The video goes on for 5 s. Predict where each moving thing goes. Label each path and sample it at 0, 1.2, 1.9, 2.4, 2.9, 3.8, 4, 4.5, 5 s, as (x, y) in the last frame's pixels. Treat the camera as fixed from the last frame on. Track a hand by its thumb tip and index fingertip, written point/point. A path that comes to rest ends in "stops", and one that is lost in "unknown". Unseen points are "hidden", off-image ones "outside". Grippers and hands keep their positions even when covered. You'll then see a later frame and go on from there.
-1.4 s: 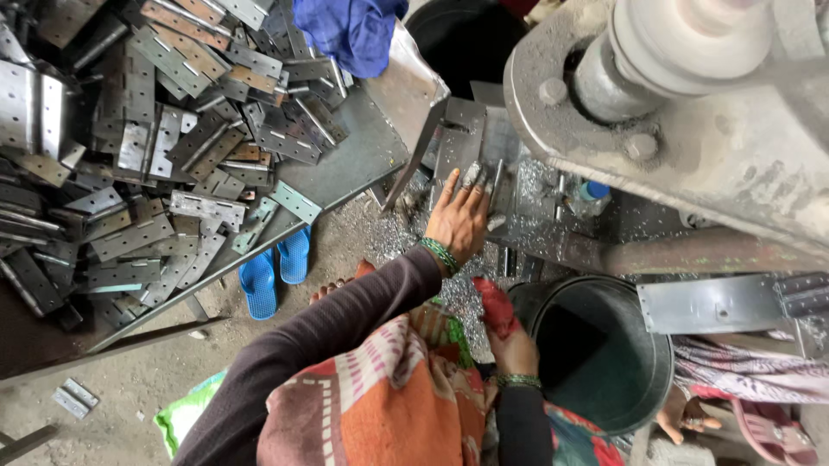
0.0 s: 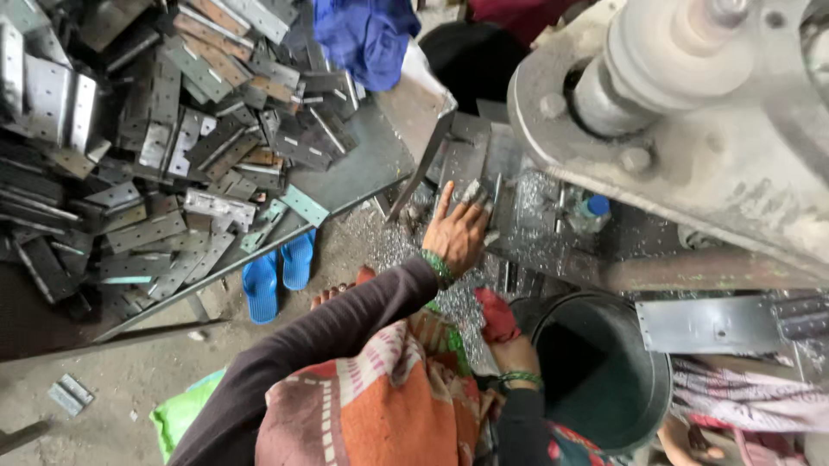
steel hinge: (494, 198) (499, 182) (502, 162) (500, 158) (489, 248) (495, 197) (495, 197) (494, 192) (502, 182)
left hand: (479, 235)/(487, 204) (479, 216)/(489, 188) (490, 192)/(498, 166) (503, 208)/(498, 160) (488, 255)/(501, 239) (485, 231)/(487, 193) (491, 232)/(492, 196) (478, 228)/(488, 196) (485, 220)/(492, 188)

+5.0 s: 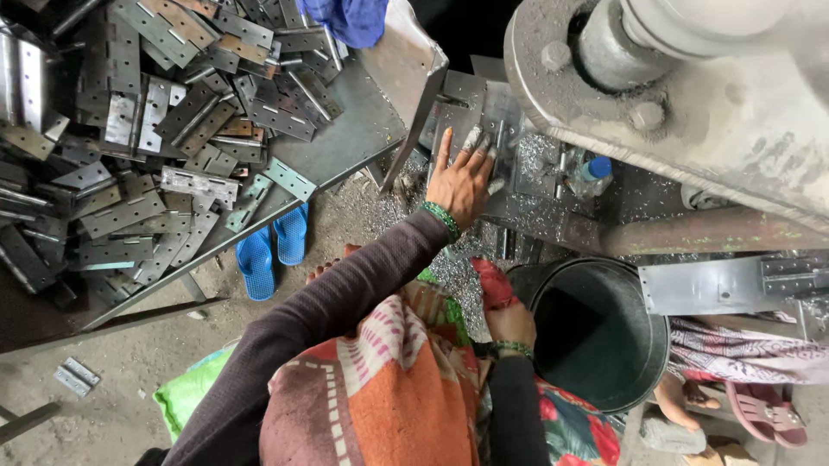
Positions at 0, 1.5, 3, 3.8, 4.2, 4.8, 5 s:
steel hinge: (499, 146) (501, 126) hidden hidden hidden hidden hidden
olive-gray steel hinge: (313, 96) (313, 96) (317, 106) (492, 179) (492, 186) (494, 160) (493, 161)
left hand: (482, 187)/(488, 153) (479, 172)/(487, 145) (322, 112)/(328, 89) (457, 186)/(477, 179) (483, 216)/(483, 182) (486, 202)/(487, 157) (482, 197)/(487, 158)

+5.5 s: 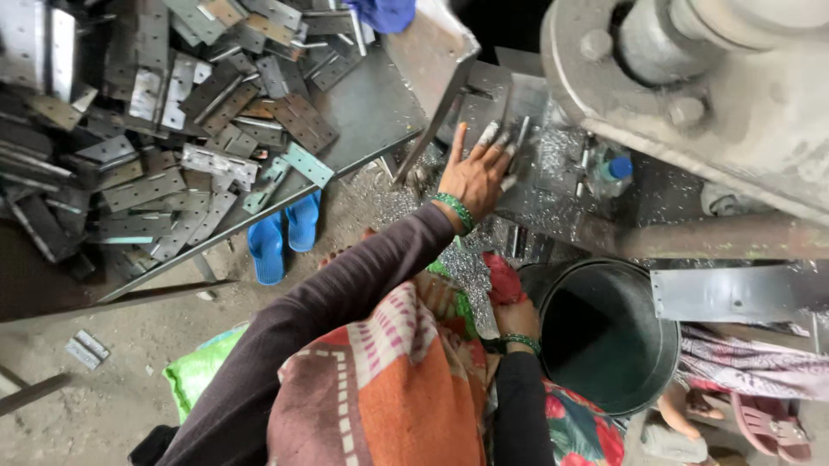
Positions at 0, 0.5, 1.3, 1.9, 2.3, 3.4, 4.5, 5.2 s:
olive-gray steel hinge: (519, 141) (522, 127) (523, 116) (524, 114) (506, 206) (512, 160) (514, 156) (518, 139)
left hand: (500, 178)/(510, 150) (498, 161)/(511, 136) (504, 146)/(519, 121) (513, 159)/(512, 121) (482, 215)/(499, 202) (504, 197)/(502, 148) (496, 195)/(501, 164) (502, 180)/(509, 145)
right hand: (494, 296)/(510, 304) (489, 291)/(502, 297) (511, 297)/(527, 304) (503, 302)/(517, 311) (493, 297)/(507, 303) (505, 292)/(517, 303) (510, 308)/(526, 313) (496, 297)/(513, 306)

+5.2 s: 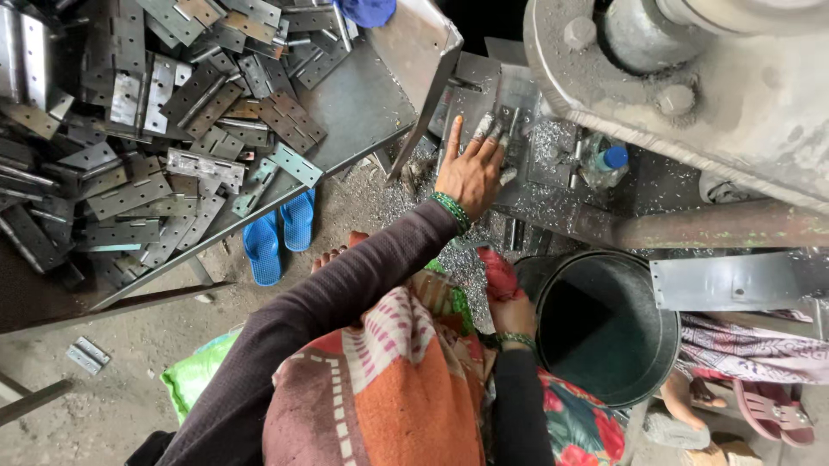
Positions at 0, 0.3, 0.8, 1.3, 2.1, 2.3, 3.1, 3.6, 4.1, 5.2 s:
olive-gray steel hinge: (510, 131) (512, 130) (514, 118) (514, 115) (516, 108) (523, 54) hidden hidden hidden hidden
rusty brown hinge: (293, 122) (293, 122) (293, 122) (293, 122) (293, 122) (293, 122) (283, 117) (322, 133) (446, 153) (506, 149)
left hand: (495, 174)/(501, 137) (484, 173)/(499, 138) (495, 164)/(505, 130) (491, 168)/(501, 145) (497, 161)/(505, 140) (521, 173)/(513, 118) (312, 128)/(284, 83) (336, 128)/(314, 105) (439, 164)/(461, 136) (487, 186)/(496, 154)

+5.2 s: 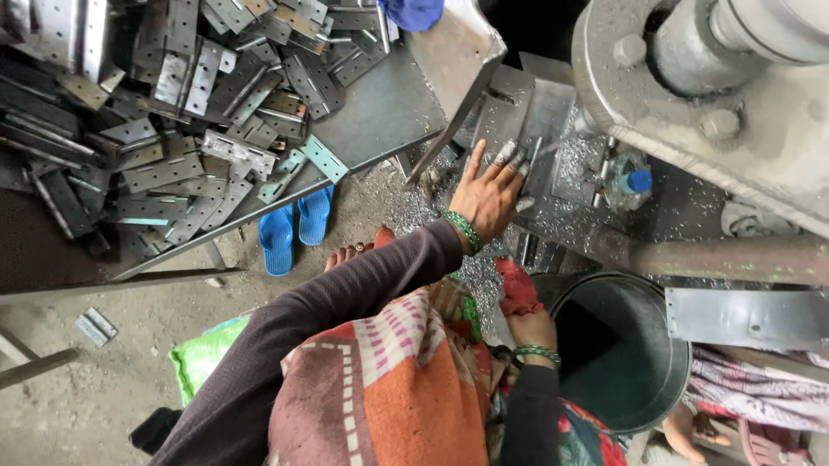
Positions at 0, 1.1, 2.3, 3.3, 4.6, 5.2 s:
rusty brown hinge: (532, 162) (539, 142) (547, 121) (541, 187) (530, 162) (539, 145)
left hand: (509, 197)/(521, 166) (516, 185)/(525, 154) (546, 158)/(537, 122) (523, 223)/(533, 201) (509, 198)/(519, 160) (522, 187)/(524, 156)

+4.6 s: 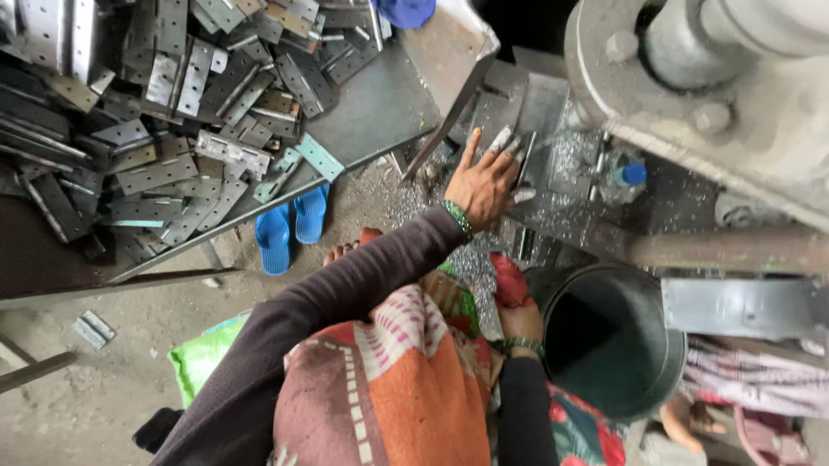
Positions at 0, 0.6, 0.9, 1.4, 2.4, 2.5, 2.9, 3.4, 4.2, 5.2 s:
lever handle wrapped in red cloth: (508, 280) (508, 283) (524, 284) (521, 285) (515, 280) (514, 278) (513, 281) (510, 280) (509, 282) (522, 283)
rusty brown hinge: (526, 158) (535, 140) (539, 126) (540, 120) hidden hidden hidden hidden hidden hidden
dark gray steel hinge: (304, 80) (304, 80) (304, 80) (304, 80) (304, 80) (304, 80) (312, 80) (336, 69) (525, 178) (528, 152)
left hand: (506, 193)/(515, 155) (518, 183)/(520, 152) (516, 170)/(525, 141) (511, 167)/(524, 140) (494, 185)/(503, 157) (457, 169)/(463, 134) (334, 97)/(355, 84) (348, 88)/(343, 88) (479, 204)/(508, 190) (514, 185)/(518, 158)
right hand: (491, 291)/(506, 300) (497, 295)/(511, 304) (515, 306)/(529, 313) (511, 302)/(525, 312) (505, 303)/(517, 310) (506, 299)/(523, 305) (503, 299)/(516, 302) (503, 301)/(516, 307) (502, 304)/(513, 305) (516, 306)/(527, 312)

